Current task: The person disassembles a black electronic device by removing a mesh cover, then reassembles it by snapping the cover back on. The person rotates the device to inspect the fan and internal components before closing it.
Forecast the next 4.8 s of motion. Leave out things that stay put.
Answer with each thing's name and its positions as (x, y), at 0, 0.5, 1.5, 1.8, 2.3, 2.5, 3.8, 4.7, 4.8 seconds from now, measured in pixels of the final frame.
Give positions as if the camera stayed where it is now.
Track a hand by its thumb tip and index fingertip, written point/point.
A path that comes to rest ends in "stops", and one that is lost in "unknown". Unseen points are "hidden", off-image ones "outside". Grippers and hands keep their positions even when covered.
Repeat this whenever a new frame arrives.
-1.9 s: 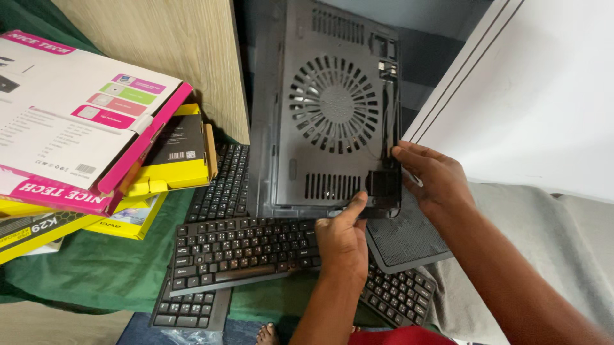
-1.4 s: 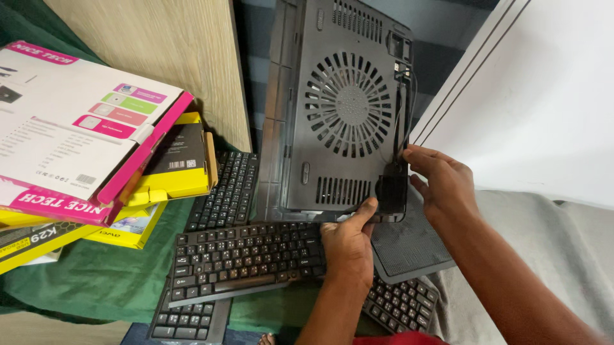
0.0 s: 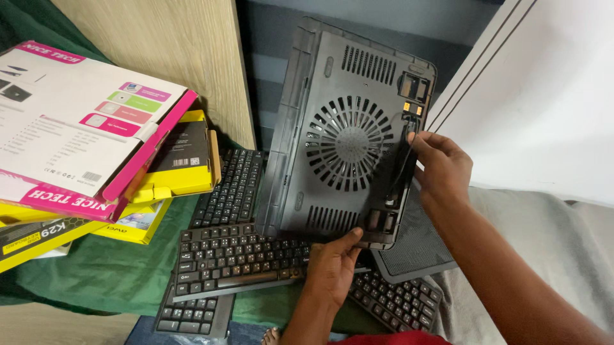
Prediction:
black laptop cooling pad with fan: (345, 142) (345, 139) (371, 144) (372, 145) (374, 146) (374, 147) (393, 205) (375, 229) (372, 230)
left hand: (358, 230)/(354, 232) (356, 229)/(350, 230) (361, 245)/(357, 238) (363, 246)/(360, 243) (366, 245)/(363, 244) (366, 246)/(361, 233) (351, 179)/(363, 187) (304, 229)/(327, 233) (301, 230)/(323, 232)
right hand: (414, 136)/(416, 136) (414, 132)/(419, 131) (463, 103)/(476, 100) (464, 104)/(476, 100) (467, 102)/(477, 99) (465, 101)/(481, 98) (398, 248)/(390, 211) (376, 183)/(382, 178) (380, 177)/(384, 178)

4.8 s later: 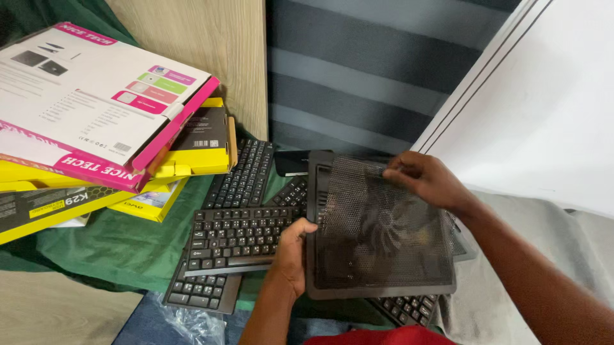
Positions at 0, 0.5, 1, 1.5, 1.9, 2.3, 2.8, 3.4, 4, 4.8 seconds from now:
black laptop cooling pad with fan: (380, 226) (385, 228) (346, 208) (302, 174) (330, 163) (345, 172) (368, 176) (413, 178) (438, 170) (454, 174)
black mesh cover: (386, 224) (411, 220) (467, 187) (452, 220) (428, 217) (439, 242) stops
left hand: (312, 223)/(332, 227) (309, 222)/(333, 229) (278, 222)/(299, 216) (258, 206)/(276, 186) (281, 196)/(303, 177) (299, 197)/(318, 179) (311, 199)/(334, 185) (345, 185)/(368, 179) (361, 189)/(364, 181) (374, 193)/(383, 186)
right hand: (389, 177)/(392, 178) (401, 157)/(406, 177) (490, 177)/(480, 189) (497, 235)/(485, 234) (457, 250)/(447, 252) (445, 250)/(436, 251) (446, 233)/(427, 239) (473, 203)/(458, 201) (487, 206)/(464, 202) (467, 220)/(450, 216)

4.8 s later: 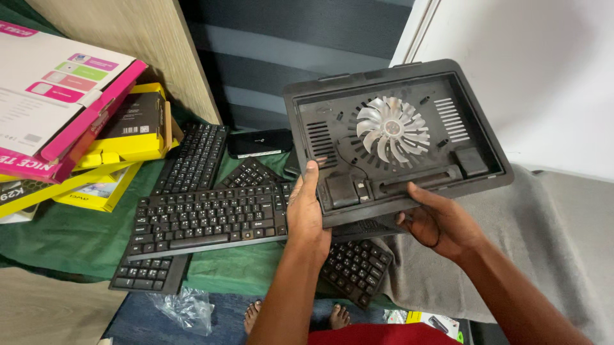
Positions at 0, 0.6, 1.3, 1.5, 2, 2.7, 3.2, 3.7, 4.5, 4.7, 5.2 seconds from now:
black laptop cooling pad with fan: (395, 140) (389, 145) (388, 129) (369, 132) (374, 141) (359, 141) (356, 138) (357, 141) (352, 136) stops
left hand: (310, 164)/(324, 157) (319, 163)/(327, 159) (304, 147)/(316, 145) (294, 144)/(306, 140) (296, 139)/(315, 144) (290, 138)/(308, 143) (289, 139)/(305, 146) (289, 141)/(306, 145) (287, 136)/(306, 142) stops
right hand: (412, 187)/(400, 185) (403, 205)/(401, 205) (404, 217)/(400, 216) (413, 213)/(402, 228) (354, 151)/(354, 126) (361, 154)/(382, 120) (365, 139)/(384, 120) (363, 149)/(373, 138) (362, 147)/(377, 127) (360, 147)/(380, 131) (363, 142)/(373, 130)

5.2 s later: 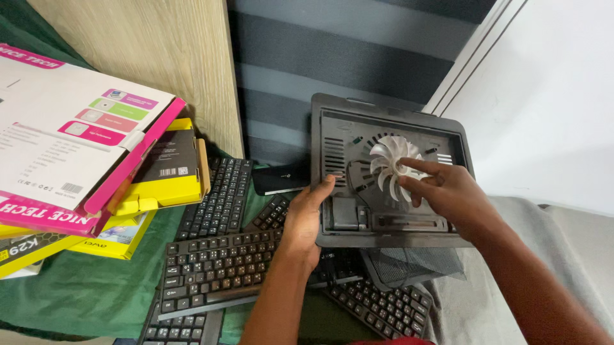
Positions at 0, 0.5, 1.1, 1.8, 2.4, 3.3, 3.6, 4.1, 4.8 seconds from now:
right hand: (400, 181)/(403, 167) (401, 178)/(399, 167) (396, 179)/(396, 167) (390, 184)/(399, 163) (388, 183)/(396, 160) (401, 165)/(406, 158) (394, 169)/(402, 155) (391, 172)/(400, 151) (398, 165)/(396, 180)

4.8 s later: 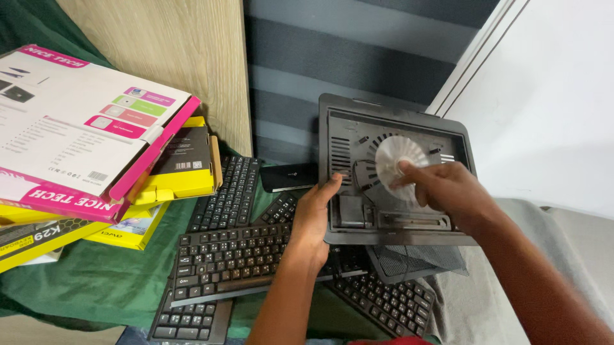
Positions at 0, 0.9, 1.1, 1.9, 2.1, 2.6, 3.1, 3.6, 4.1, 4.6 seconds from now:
black laptop cooling pad with fan: (398, 172) (396, 166) (397, 165) (388, 172) (395, 176) (402, 177) (411, 183) (424, 185) (456, 189) (479, 197)
left hand: (337, 176)/(345, 179) (330, 171)/(343, 172) (330, 170)/(344, 174) (321, 173)/(338, 175) (329, 176)/(345, 178) (336, 174)/(352, 177) (348, 178)/(363, 182) (359, 181)/(373, 184) (392, 187)/(399, 187) (416, 196)/(418, 196)
right hand: (406, 167)/(404, 182) (404, 160)/(410, 151) (397, 162)/(404, 153) (398, 174)/(416, 148) (392, 182)/(407, 157) (401, 176)/(423, 152) (407, 184)/(429, 160) (421, 192)/(434, 167) (457, 188)/(460, 172) (495, 186)/(489, 173)

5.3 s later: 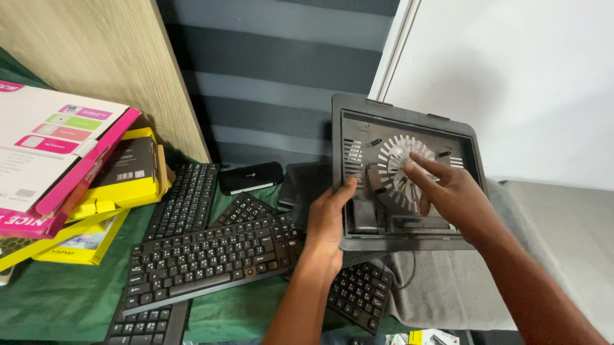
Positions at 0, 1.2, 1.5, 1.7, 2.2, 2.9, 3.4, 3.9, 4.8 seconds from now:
black laptop cooling pad with fan: (409, 174) (364, 155) (375, 166) (382, 174) (426, 167) (370, 173) (365, 186) (360, 205) (374, 211)
left hand: (352, 180)/(361, 180) (303, 175)/(314, 174) (307, 180)/(319, 180) (313, 198)/(326, 198) (320, 198)/(344, 211) (271, 172)/(313, 199) (314, 172)/(307, 163) (317, 184)/(316, 177) (326, 175)/(329, 171)
right hand: (411, 171)/(414, 159) (433, 188)/(426, 202) (405, 208)/(392, 203) (396, 203)/(382, 196) (406, 184)/(390, 184) (407, 198)/(393, 195) (405, 209)/(388, 211) (374, 178)/(367, 169) (381, 134)/(400, 128)

